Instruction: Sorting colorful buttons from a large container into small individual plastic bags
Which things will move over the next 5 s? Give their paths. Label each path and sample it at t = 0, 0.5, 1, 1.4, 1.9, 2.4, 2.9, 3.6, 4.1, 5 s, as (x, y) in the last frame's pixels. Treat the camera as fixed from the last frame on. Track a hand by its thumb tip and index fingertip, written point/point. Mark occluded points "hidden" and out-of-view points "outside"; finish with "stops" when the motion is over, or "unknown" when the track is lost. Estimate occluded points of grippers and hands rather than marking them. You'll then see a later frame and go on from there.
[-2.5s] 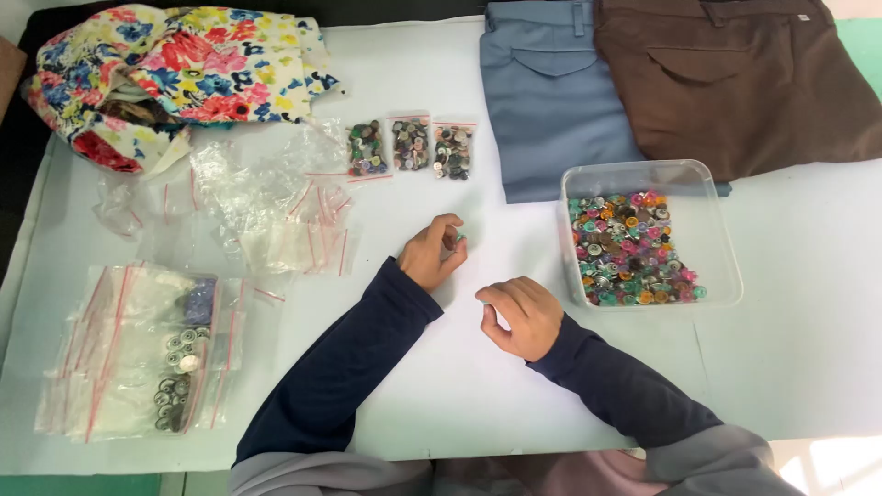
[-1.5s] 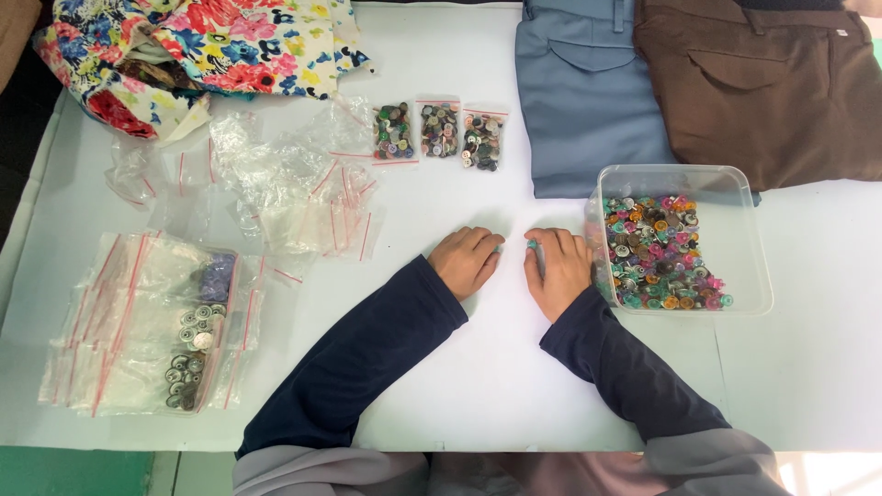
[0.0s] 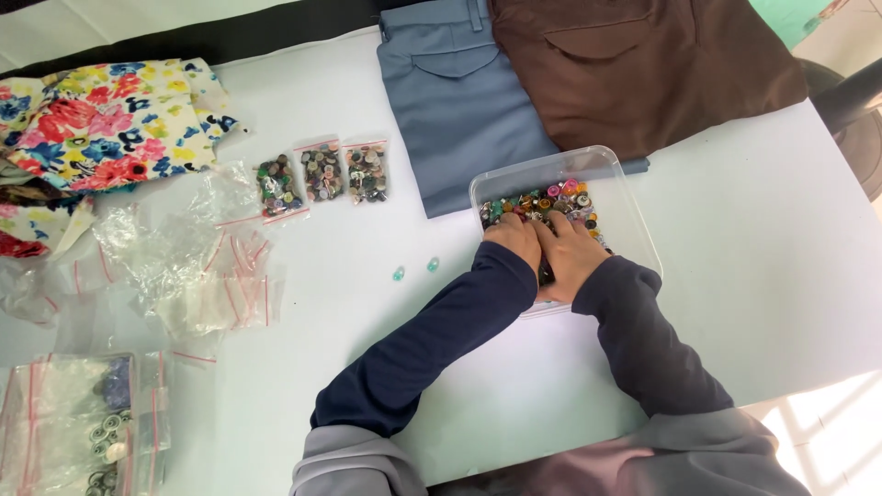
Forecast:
translucent teal button: hidden hidden hidden hidden hidden hidden (543, 225) (403, 261) (335, 275) (334, 290)
left hand: (530, 249)/(524, 242) (534, 249)/(532, 235) (548, 227)/(548, 196) (542, 240)/(547, 206) (532, 256)/(524, 254) (535, 235)/(546, 186) (541, 231)/(547, 220) (412, 263)/(409, 253) (338, 282)/(333, 271) (339, 300)/(337, 287)
right hand: (525, 299)/(529, 229) (557, 251)/(544, 221) (564, 217)/(565, 206) (561, 224)/(560, 201) (540, 267)/(543, 256) (562, 213)/(553, 193) (557, 235)/(558, 190) (537, 251)/(534, 240) (363, 299)/(357, 290) (357, 287)/(364, 278)

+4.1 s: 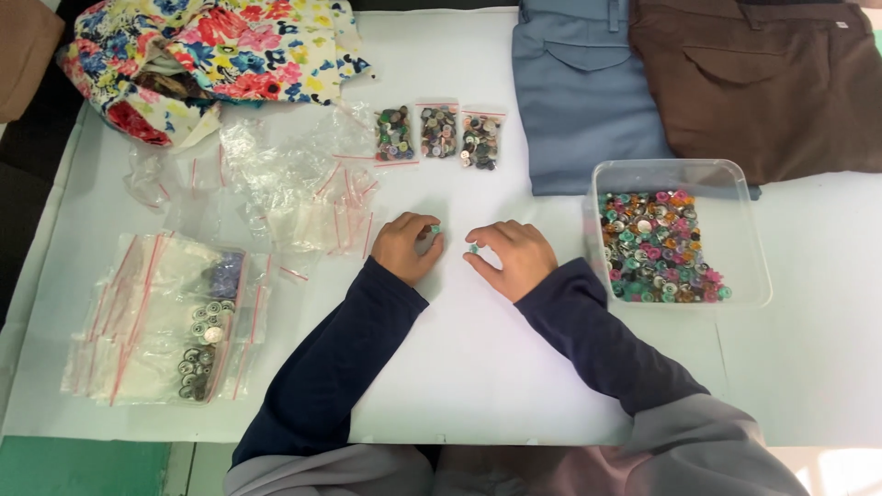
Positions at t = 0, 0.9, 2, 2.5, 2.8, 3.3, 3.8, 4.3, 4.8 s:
left hand: (438, 235)/(436, 224) (433, 253)/(435, 240) (436, 254)/(437, 240) (440, 254)/(439, 238) (481, 270)/(479, 248) (619, 259)/(631, 234) (616, 229)/(613, 237) (615, 228)/(625, 223) (615, 230)/(622, 229)
right hand: (470, 253)/(469, 242) (460, 243)/(468, 236) (485, 242)/(486, 235) (493, 243)/(493, 224) (509, 273)/(508, 256) (615, 279)/(630, 250) (630, 253)/(631, 246) (631, 249)/(632, 247) (641, 238)/(640, 230)

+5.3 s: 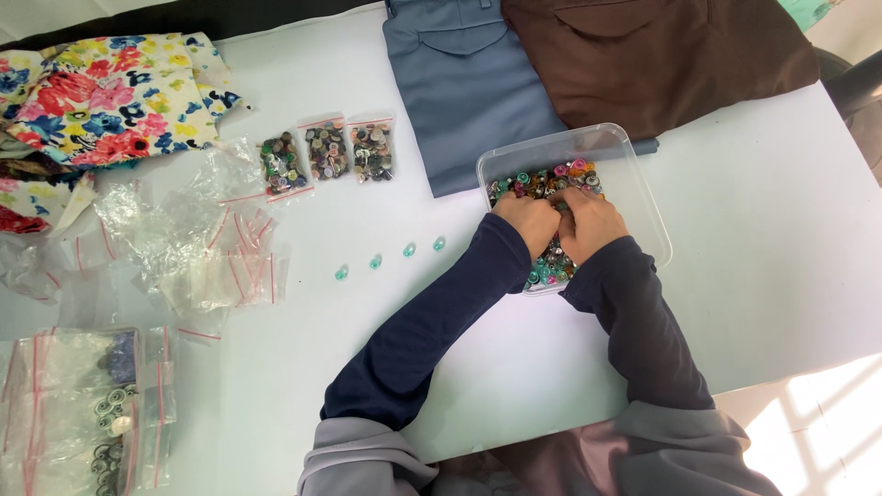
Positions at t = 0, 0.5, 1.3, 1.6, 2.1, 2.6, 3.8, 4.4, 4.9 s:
translucent teal button: hidden hidden hidden (401, 275) hidden hidden (411, 254) stops
translucent teal button: hidden (556, 212) (467, 253) (428, 272) (441, 251) (440, 252) (440, 252) hidden hidden
left hand: (536, 224)/(534, 238) (536, 227)/(528, 235) (418, 287)/(409, 278) (408, 279)/(408, 270) (405, 271)/(401, 268) (409, 280)/(404, 276) (525, 214)/(530, 203) (543, 207)/(551, 188) (543, 190)/(552, 181)
right hand: (562, 212)/(552, 196) (556, 220)/(554, 208) (471, 261)/(476, 253) (417, 278)/(412, 267) (433, 260)/(437, 242) (418, 290)/(413, 279) (547, 249)/(547, 206) (569, 218)/(576, 190) (559, 223)/(565, 198)

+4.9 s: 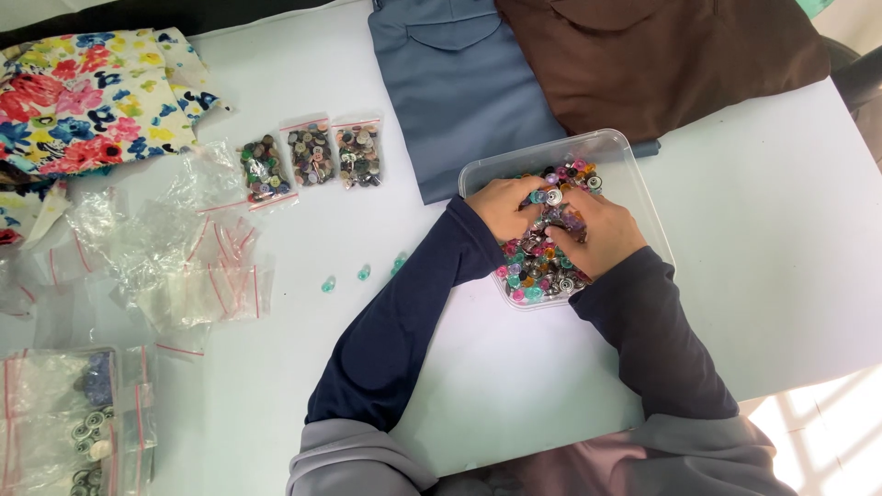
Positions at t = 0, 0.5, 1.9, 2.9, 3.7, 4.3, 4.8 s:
translucent teal button: hidden hidden (572, 207) (427, 255) (372, 280) stops
left hand: (538, 196)/(548, 185) (545, 211)/(554, 187) (547, 226)/(537, 218) (347, 304)/(342, 299) (339, 319)/(325, 289) (335, 303)/(340, 293) (337, 314)/(336, 291)
right hand: (555, 231)/(562, 204) (579, 199)/(558, 188) (566, 219)/(560, 203) (400, 272)/(399, 265) (346, 311)/(330, 284) (356, 296)/(348, 288) (353, 303)/(344, 290)

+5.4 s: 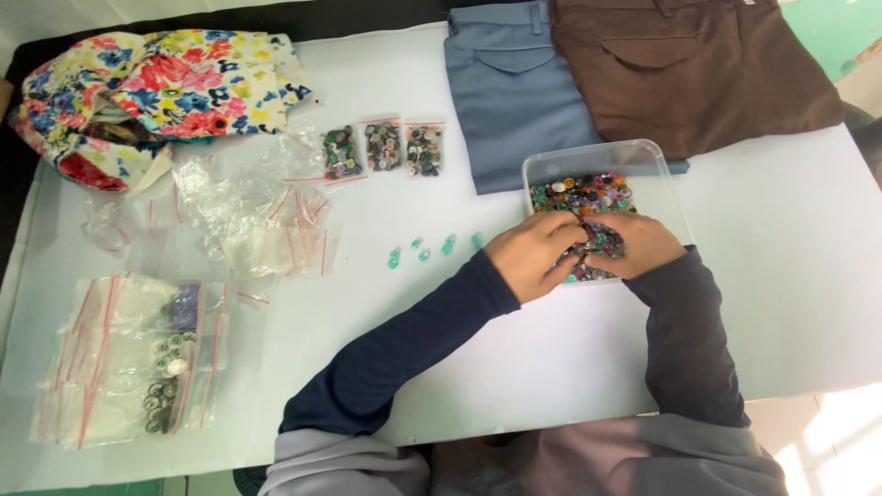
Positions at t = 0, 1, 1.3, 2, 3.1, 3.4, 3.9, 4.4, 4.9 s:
translucent teal button: hidden hidden hidden hidden (583, 196) (522, 204) (419, 241) (348, 267) hidden
left hand: (575, 257)/(584, 237) (589, 218)/(596, 184) (595, 217)/(599, 185) (601, 223)/(603, 213) (590, 200)/(589, 188) (530, 209)/(526, 196) (349, 264)/(343, 256) (351, 273)/(343, 260) (294, 278)/(287, 253)
right hand: (583, 259)/(586, 220) (611, 209)/(600, 176) (615, 214)/(608, 179) (623, 214)/(606, 195) (600, 193)/(599, 197) (545, 207)/(551, 198) (361, 257)/(359, 249) (351, 266)/(343, 255) (293, 280)/(283, 251)

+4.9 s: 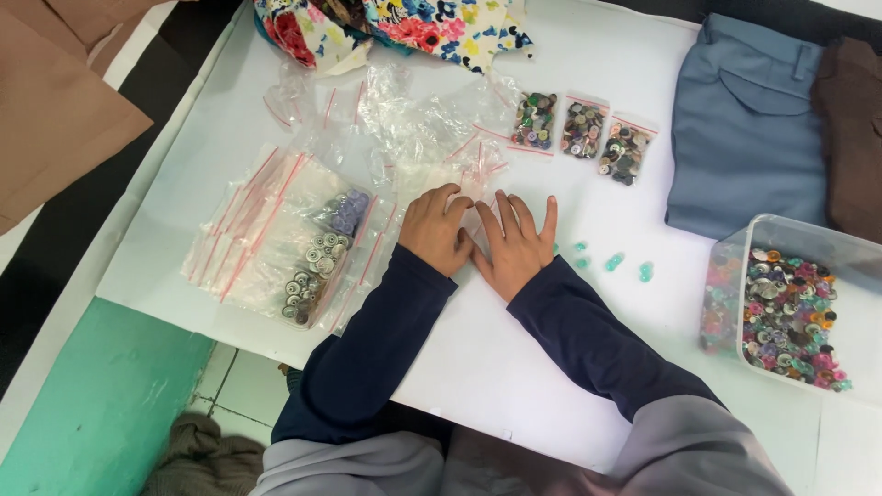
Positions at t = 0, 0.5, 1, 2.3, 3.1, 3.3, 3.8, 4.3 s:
translucent teal button: hidden hidden hidden (513, 244) (533, 252) (538, 254) (551, 260) hidden
small clear zip bag: hidden (479, 226) (517, 263) (510, 281) (475, 246) (476, 245) (494, 266) (499, 285)
left hand: (461, 231)/(468, 204) (494, 230)/(482, 216) (505, 251)/(501, 259) (516, 255)/(521, 268) (470, 205)/(502, 203) (472, 207)/(505, 205) (503, 245)/(529, 244) (514, 274)/(537, 264)
right hand: (472, 236)/(480, 205) (503, 234)/(500, 229) (541, 260)/(555, 249) (537, 271)/(542, 263) (517, 269)/(508, 243) (517, 269)/(504, 250) (553, 261)/(557, 255) (535, 280)/(532, 269)

